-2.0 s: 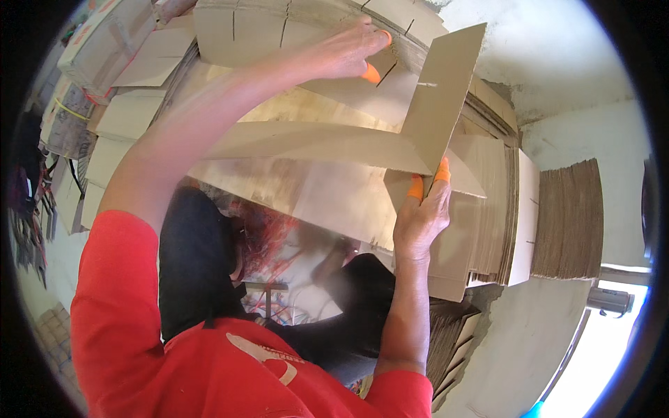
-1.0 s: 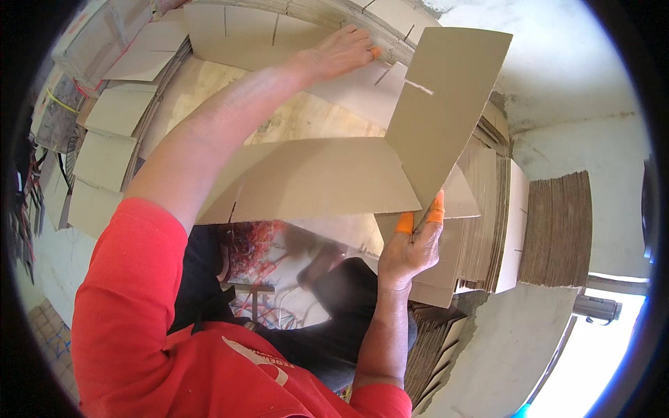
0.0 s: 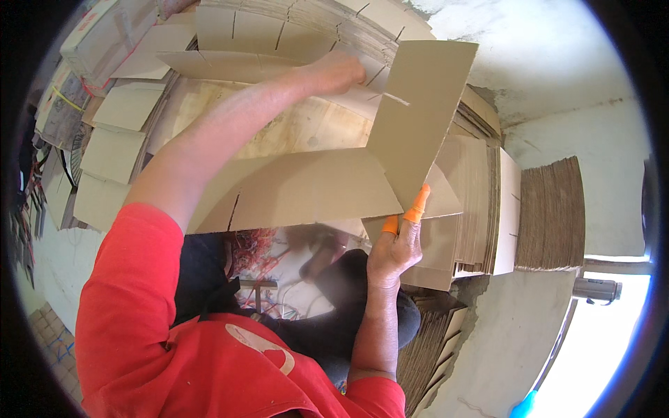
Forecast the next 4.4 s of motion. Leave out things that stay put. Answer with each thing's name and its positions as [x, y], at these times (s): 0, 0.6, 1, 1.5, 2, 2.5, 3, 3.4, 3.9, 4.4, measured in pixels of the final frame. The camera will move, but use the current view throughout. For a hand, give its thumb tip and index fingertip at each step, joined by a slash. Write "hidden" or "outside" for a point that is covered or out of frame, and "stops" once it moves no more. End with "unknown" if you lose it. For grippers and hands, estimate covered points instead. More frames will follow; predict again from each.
short slotted cardboard divider: [411, 136] [394, 165] [394, 181] [367, 271] stops
long slotted cardboard strip: [311, 188] [298, 190] [292, 180] [291, 177] [292, 170] [255, 170] [256, 165] [253, 163] [259, 166] [265, 171]
long slotted cardboard strip: [282, 69] [290, 89] [303, 119] [268, 101] stops
short slotted cardboard divider: hidden hidden hidden [443, 194] [470, 185] [421, 150] [383, 152] [357, 148] [354, 156] [343, 157]
left hand: [343, 78]/[354, 82] [356, 104]/[362, 106] [346, 132]/[359, 101] [241, 159]/[257, 143] [271, 162]/[286, 138] [297, 162]/[302, 153] stops
right hand: [392, 215]/[427, 188] [385, 218]/[407, 181] [386, 209]/[398, 178] [445, 244]/[466, 229] [490, 237]/[498, 236] [466, 216]/[490, 195] [430, 202]/[450, 174] [379, 200]/[398, 160] [378, 201]/[389, 155] [355, 211]/[353, 185]

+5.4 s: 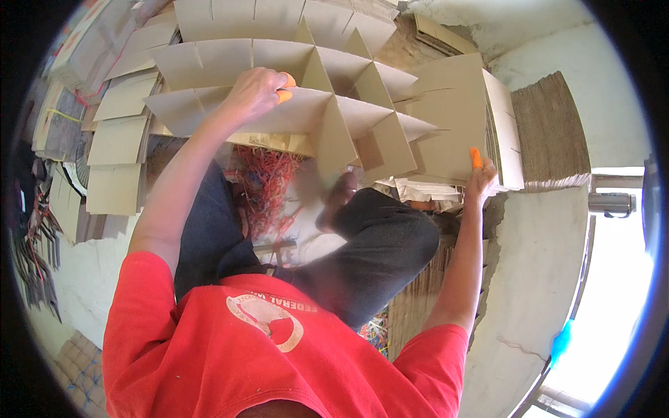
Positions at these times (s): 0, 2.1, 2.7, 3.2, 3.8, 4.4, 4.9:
long slotted cardboard strip: [282, 111] [262, 105] [267, 109] [277, 106] [277, 105] [211, 102] [227, 93]
short slotted cardboard divider: [450, 117] [278, 69] [274, 108] [273, 96] stops
short slotted cardboard divider: hidden [436, 117] [436, 117] [436, 117] [446, 33] [239, 34] [228, 61]
left hand: [288, 94]/[289, 84] [248, 91]/[256, 85] [248, 97]/[256, 85] [249, 100]/[275, 67] [197, 91]/[199, 70] [208, 82]/[204, 76] [210, 81]/[208, 76]
right hand: [477, 158]/[475, 162] [299, 98]/[298, 59] [288, 137]/[295, 125] [454, 157]/[473, 149] [476, 81]/[510, 59] [253, 49]/outside [231, 79]/[220, 41]

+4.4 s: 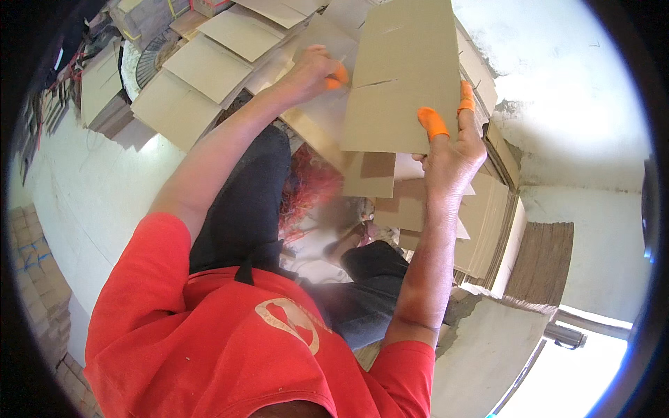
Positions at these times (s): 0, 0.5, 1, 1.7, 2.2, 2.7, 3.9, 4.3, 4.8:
long slotted cardboard strip: [329, 104] [347, 106] [380, 130] hidden hidden hidden hidden hidden hidden
long slotted cardboard strip: [385, 100] [385, 100] [388, 86] hidden hidden hidden hidden hidden hidden
short slotted cardboard divider: [399, 204] [399, 204] [412, 162] hidden hidden hidden hidden hidden hidden
short slotted cardboard divider: [368, 172] [368, 172] [389, 135] hidden hidden hidden hidden hidden hidden
short slotted cardboard divider: [406, 78] [365, 81] [339, 102] hidden hidden hidden hidden hidden hidden
short slotted cardboard divider: [479, 225] [479, 225] [479, 225] [479, 225] [479, 225] [480, 216] [532, 139] [515, 145] [503, 148]
long slotted cardboard strip: hidden hidden hidden hidden [410, 73] [410, 73] [409, 72] [421, 93] [411, 130]
left hand: [338, 86]/[340, 79] [339, 85]/[341, 81] [334, 90]/[361, 69] [387, 58]/[387, 53] outside [261, 52]/[252, 46] [431, 97]/[436, 101] [442, 128]/[446, 131] [450, 135]/[455, 118]
right hand: [428, 114]/[464, 83] [376, 108]/[390, 72] [396, 117]/[432, 103] [471, 200]/[491, 187] [463, 238]/[482, 237] [471, 244]/[481, 245] [491, 184]/[507, 183] [474, 178]/[494, 170] [460, 183]/[479, 173]

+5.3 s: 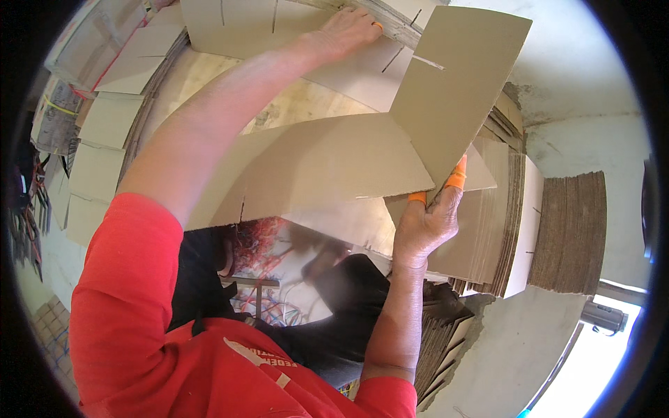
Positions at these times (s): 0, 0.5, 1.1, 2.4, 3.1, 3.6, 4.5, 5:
short slotted cardboard divider: [455, 110] [437, 120] [424, 133] [404, 196] stops
long slotted cardboard strip: [319, 167] [315, 169] [301, 193] [268, 223] [237, 199] [237, 197] [241, 192] [278, 210]
long slotted cardboard strip: [293, 33] [281, 35] [283, 56] [299, 91] stops
short slotted cardboard divider: [465, 222] [465, 222] [465, 222] [512, 201] [437, 177] [424, 164] [343, 165] [343, 174]
left hand: [359, 39]/[372, 31] [370, 55]/[378, 56] [369, 67]/[380, 66] [257, 179]/[270, 149] [286, 173]/[293, 161] [291, 166]/[298, 155] [296, 163]/[300, 153] [283, 170]/[288, 149]
right hand: [424, 180]/[467, 154] [420, 198]/[452, 154] [403, 208]/[448, 169] [514, 248]/[530, 251] [477, 241]/[517, 196] [470, 233]/[509, 182] [350, 220]/[357, 196] [457, 241]/[492, 231]

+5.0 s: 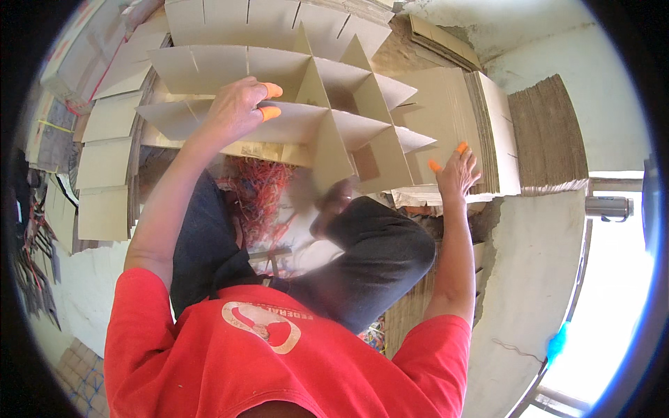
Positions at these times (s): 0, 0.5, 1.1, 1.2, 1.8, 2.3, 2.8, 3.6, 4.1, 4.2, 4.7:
long slotted cardboard strip: [277, 121] [264, 121] [259, 122] [259, 122] [249, 114] [250, 114] [250, 110] [266, 119] [263, 117] [263, 117] [236, 111]
short slotted cardboard divider: [439, 120] [446, 108] [506, 51] [485, 38] [285, 56] [280, 53] [268, 74] [266, 109] stops
short slotted cardboard divider: hidden hidden hidden hidden hidden hidden [425, 112] [425, 112] [434, 121] [451, 105] [232, 43]
left hand: [273, 110]/[274, 93] [247, 108]/[247, 90] [227, 107]/[226, 90] [227, 107]/[228, 93] [234, 104]/[236, 93] [236, 98]/[236, 92] [238, 102]/[238, 94] [226, 103]/[232, 79] [216, 103]/[221, 78] [210, 106]/[213, 81] [193, 105]/[194, 90]
right hand: [439, 157]/[467, 139] [472, 146]/[485, 145] [526, 114]/[531, 115] [511, 98]/[521, 86] [345, 76]/[352, 28] [332, 74]/[337, 24] [299, 99]/[296, 61] [438, 140]/[466, 128] [464, 144]/[486, 138] [479, 140]/[496, 139] [373, 75]/[398, 11]

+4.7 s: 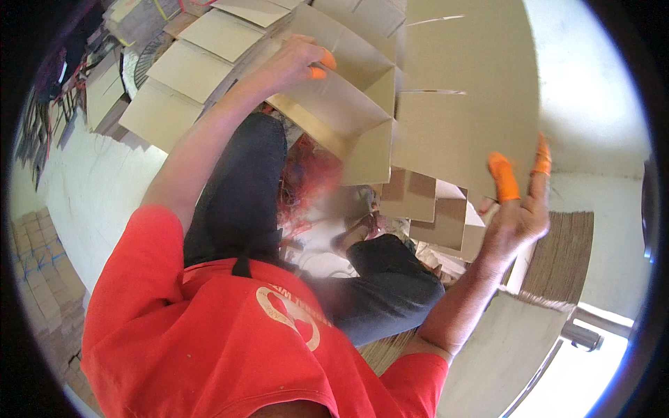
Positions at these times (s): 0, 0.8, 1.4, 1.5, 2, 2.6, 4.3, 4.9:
long slotted cardboard strip: [355, 110] [321, 94] [332, 92] [352, 106] [386, 123] hidden hidden hidden
short slotted cardboard divider: [468, 94] [376, 54] [348, 65] [340, 81] [340, 89] hidden hidden hidden
short slotted cardboard divider: hidden [491, 208] [491, 208] [491, 208] [491, 208] hidden [518, 145] [512, 146]
left hand: [320, 78]/[330, 67] [322, 71]/[326, 65] [328, 67]/[326, 60] [331, 67]/[329, 60] [326, 84]/[368, 59] [371, 56]/[379, 48] [406, 59]/[415, 48] [442, 61]/[451, 60]
right hand: [500, 166]/[539, 138] [408, 95]/[437, 59] [365, 102]/[374, 69] [355, 108]/[365, 76] [444, 119]/[477, 112] [494, 192]/[527, 186] [523, 178]/[538, 180] [508, 175]/[530, 177]

